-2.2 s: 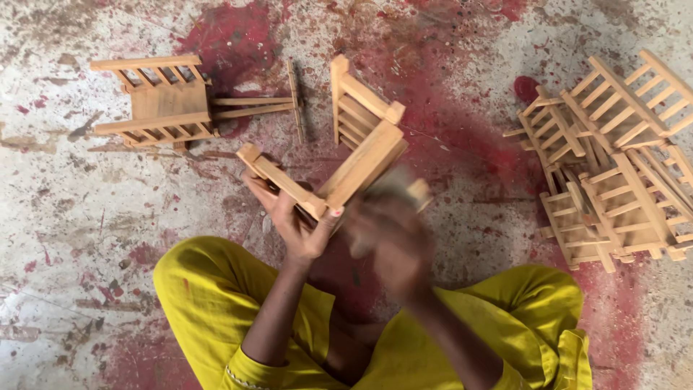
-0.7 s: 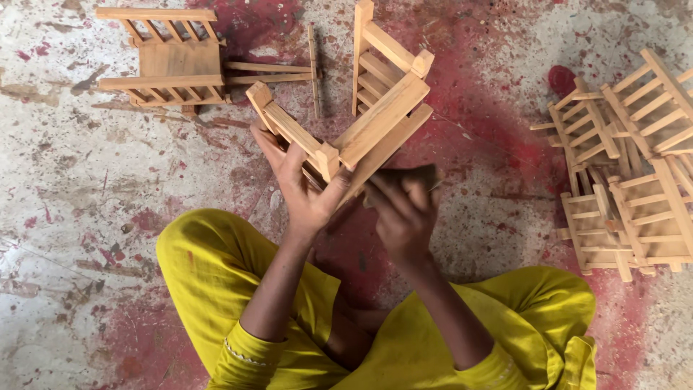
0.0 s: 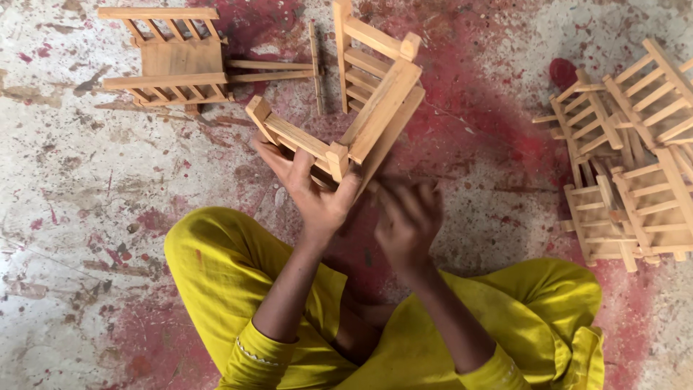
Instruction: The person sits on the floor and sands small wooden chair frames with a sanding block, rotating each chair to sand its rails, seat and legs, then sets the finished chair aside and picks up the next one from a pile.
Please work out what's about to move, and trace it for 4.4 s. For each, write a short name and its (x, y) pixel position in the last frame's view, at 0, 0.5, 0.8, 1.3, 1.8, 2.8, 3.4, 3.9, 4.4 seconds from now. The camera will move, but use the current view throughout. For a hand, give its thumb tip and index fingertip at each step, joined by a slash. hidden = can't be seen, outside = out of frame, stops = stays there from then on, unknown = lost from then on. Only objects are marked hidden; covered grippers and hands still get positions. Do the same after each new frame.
small wooden slatted chair frame: (374, 117) (357, 119) (353, 118) (358, 119) (345, 117) (356, 117) (361, 125) (371, 131) (372, 126)
gray sandpaper sanding block: (403, 193) (372, 199) (371, 199) (391, 158) (369, 182) (378, 187) (400, 170) (393, 178) (389, 182)
left hand: (355, 176)/(322, 144) (342, 179)/(306, 149) (340, 179)/(305, 150) (340, 181)/(299, 149) (335, 178)/(295, 149) (345, 176)/(316, 154) (343, 184)/(314, 161) (349, 189)/(314, 164) (349, 185)/(321, 165)
right hand: (384, 191)/(374, 180) (363, 194)/(367, 176) (363, 197)/(366, 187) (383, 177)/(381, 153) (376, 181)/(370, 154) (387, 165)/(384, 157) (410, 165)/(411, 160) (400, 169)/(396, 165) (388, 175)/(388, 175)

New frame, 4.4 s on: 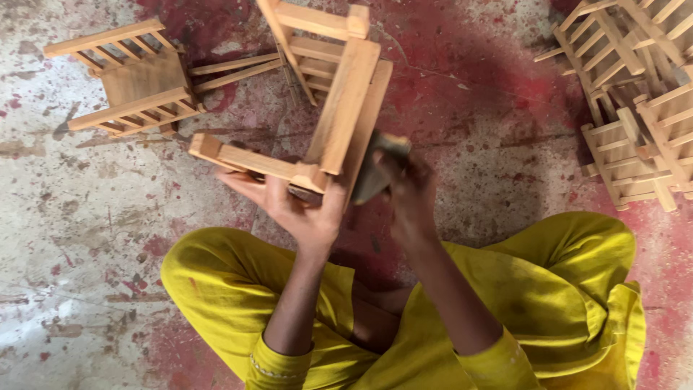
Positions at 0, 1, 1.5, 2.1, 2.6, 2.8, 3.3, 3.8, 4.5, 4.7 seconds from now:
small wooden slatted chair frame: (344, 113) (330, 100) (316, 123) (323, 117) (314, 120) (283, 133) (404, 115) (378, 125) (302, 121) (289, 113)
gray sandpaper sanding block: (379, 166) (369, 180) (362, 253) (353, 349) outside (404, 352) (443, 201) (418, 149) (357, 184) (352, 166)
left hand: (333, 181)/(299, 166) (325, 172)/(285, 150) (318, 171)/(266, 144) (322, 173)/(273, 145) (323, 145)/(272, 118) (296, 157)/(228, 143) (373, 183)/(346, 168) (346, 189)/(313, 164) (317, 176)/(192, 201) (304, 172)/(187, 194)
right hand: (376, 159)/(378, 157) (369, 166)/(375, 156) (409, 348)/(399, 341) (350, 373)/(327, 354) outside (384, 352)/(373, 340) (446, 205)/(452, 190) (382, 185)/(373, 175) (359, 175)/(359, 154) (350, 179)/(349, 154)

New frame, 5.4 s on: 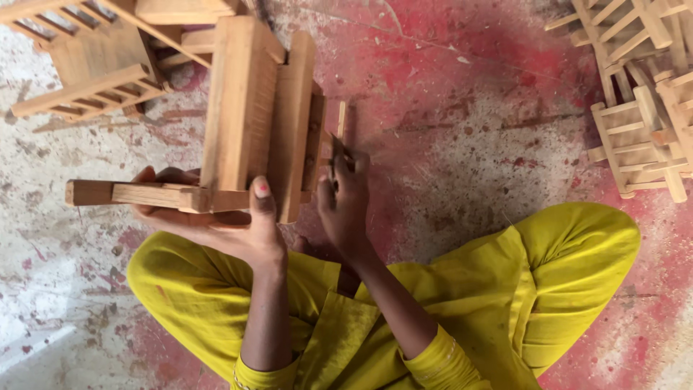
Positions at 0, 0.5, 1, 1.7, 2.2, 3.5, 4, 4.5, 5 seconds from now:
small wooden slatted chair frame: (247, 108) (244, 107) (250, 109) (287, 97) (271, 89) (290, 82) (305, 80) (322, 89) (329, 98)
gray sandpaper sanding block: (339, 157) (333, 161) (338, 169) (344, 145) (338, 145) (350, 154) (356, 154) (357, 161) (370, 157)
left hand: (262, 180)/(137, 200) (255, 183)/(135, 196) (266, 182)/(143, 186) (295, 166)/(170, 175) (282, 156)/(160, 171) (290, 156)/(165, 134) (296, 162)/(177, 137) (307, 162)/(185, 131) (311, 168)/(192, 133)
right hand: (327, 177)/(333, 141) (333, 167)/(335, 124) (330, 171)/(332, 127) (344, 167)/(340, 133) (334, 172)/(331, 137) (356, 149)/(351, 135) (347, 147)/(358, 156) (352, 154)/(359, 152) (356, 145)/(368, 151)

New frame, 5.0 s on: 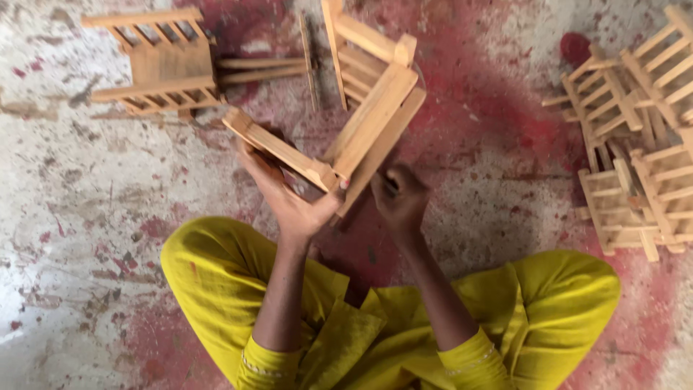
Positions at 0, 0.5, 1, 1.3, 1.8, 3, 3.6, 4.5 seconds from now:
small wooden slatted chair frame: (370, 125) (360, 111) (350, 120) (365, 130) (380, 136) (380, 134) (348, 116) (388, 129)
gray sandpaper sanding block: (388, 184) (398, 169) (369, 177) (378, 185) (384, 186) (374, 198) hidden hidden
left hand: (345, 180)/(251, 135) (338, 169)/(239, 126) (327, 174)/(235, 126) (337, 184)/(245, 131) (345, 183)/(255, 131) (342, 187)/(254, 134) (339, 175)/(235, 152) (371, 207)/(337, 178)
right hand: (377, 172)/(386, 179) (401, 173)/(402, 163) (377, 182)/(377, 166) (380, 187)/(383, 169) (380, 187)/(375, 165) (374, 198)/(369, 183) (350, 214)/(365, 182) (386, 184)/(384, 190)

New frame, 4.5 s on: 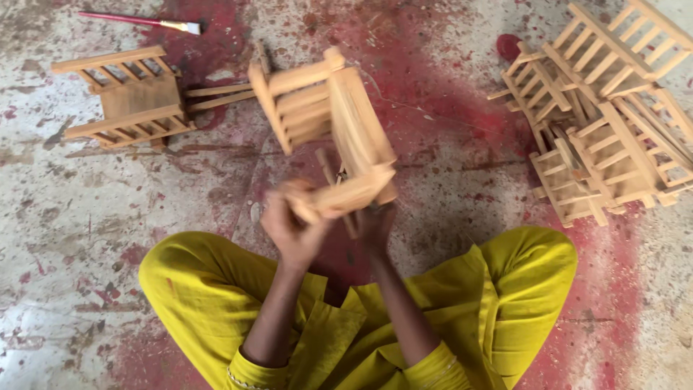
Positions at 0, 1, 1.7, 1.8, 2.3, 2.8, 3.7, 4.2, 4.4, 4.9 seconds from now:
small wooden slatted chair frame: (349, 135) (381, 123) (368, 135) (366, 137) (318, 145) (326, 162) (339, 162) (345, 160) (364, 160) (344, 155)
gray sandpaper sanding block: hidden (379, 170) (365, 179) (363, 180) (352, 187) (364, 190) (373, 192) (374, 198) (378, 201) (387, 191)
left hand: (337, 206)/(303, 183) (342, 207)/(329, 156) (361, 207)/(351, 160) (360, 206)/(347, 168) (301, 193)/(293, 176) (319, 202)/(316, 189) (315, 199)/(316, 192) (321, 202)/(317, 193) (335, 201)/(321, 189) (322, 201)/(318, 190)
right hand: (357, 189)/(356, 195) (362, 166)/(365, 155) (344, 178)/(350, 166) (363, 183)/(352, 170) (348, 183)/(351, 161) (358, 185)/(357, 166) (362, 181)/(361, 165) (362, 191)/(358, 178) (369, 189)/(367, 178) (382, 189)/(388, 176)

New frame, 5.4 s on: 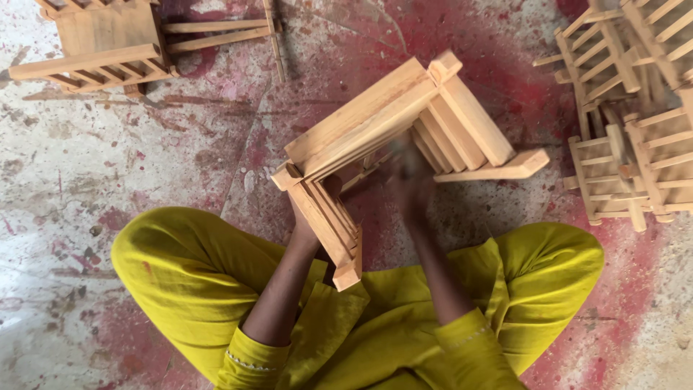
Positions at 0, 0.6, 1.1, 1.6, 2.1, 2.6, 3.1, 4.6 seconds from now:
small wooden slatted chair frame: (368, 128) (377, 131) (378, 130) (370, 117) (365, 113) (354, 105) (360, 114) (314, 109)
gray sandpaper sanding block: (405, 157) (393, 166) (399, 156) (368, 187) (388, 169) (366, 187) (368, 173) (361, 161)
left hand: (336, 176)/(329, 166) (328, 175)/(329, 179) (342, 175)/(330, 165) (345, 174)/(328, 157) (342, 171)/(331, 159) (333, 166)/(315, 153) (304, 168)/(327, 166) (309, 162)/(278, 140)
right hand: (399, 143)/(406, 129) (385, 144)/(403, 117) (397, 142)/(410, 122) (364, 174)/(389, 159) (384, 147)/(401, 133) (366, 153)/(380, 139) (374, 155)/(380, 147) (357, 153)/(361, 137)

